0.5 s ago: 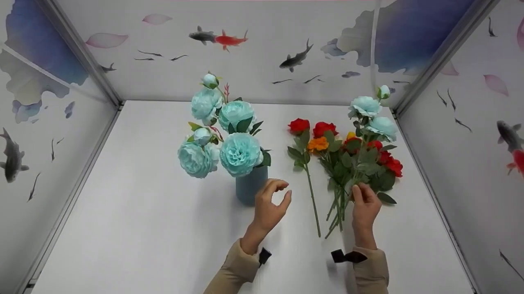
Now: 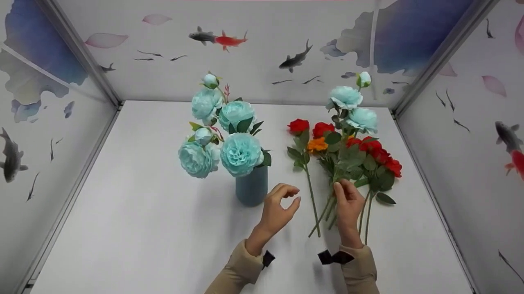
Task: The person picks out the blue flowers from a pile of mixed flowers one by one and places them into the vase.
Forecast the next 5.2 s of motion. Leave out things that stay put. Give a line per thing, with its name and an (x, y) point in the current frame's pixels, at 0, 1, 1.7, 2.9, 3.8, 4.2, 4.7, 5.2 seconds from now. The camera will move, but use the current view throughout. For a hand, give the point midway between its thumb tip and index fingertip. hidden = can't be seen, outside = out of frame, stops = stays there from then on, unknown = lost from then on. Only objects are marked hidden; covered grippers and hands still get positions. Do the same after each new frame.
light blue peony stem: (350, 128) (324, 128) (318, 129) (307, 118) (288, 95) (291, 89) (258, 70) (215, 56)
left hand: (303, 195) (309, 198) (304, 198) (295, 187) (284, 168) (284, 159) (271, 145) (262, 136)
right hand: (339, 183) (314, 184) (308, 187) (308, 186) (308, 187) (308, 188) (306, 188) (300, 187)

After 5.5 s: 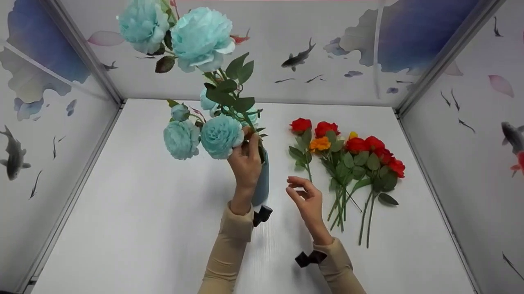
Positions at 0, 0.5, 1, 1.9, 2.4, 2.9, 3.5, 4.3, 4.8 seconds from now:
light blue peony stem: (199, 56) (207, 57) (220, 63) (239, 77) (244, 83) (248, 81) (237, 95) (244, 105) hidden
left hand: (258, 132) (259, 133) (261, 138) (264, 146) (264, 148) (263, 148) (265, 154) (266, 156) unknown
right hand: (292, 184) (285, 174) (276, 166) (272, 163) stops

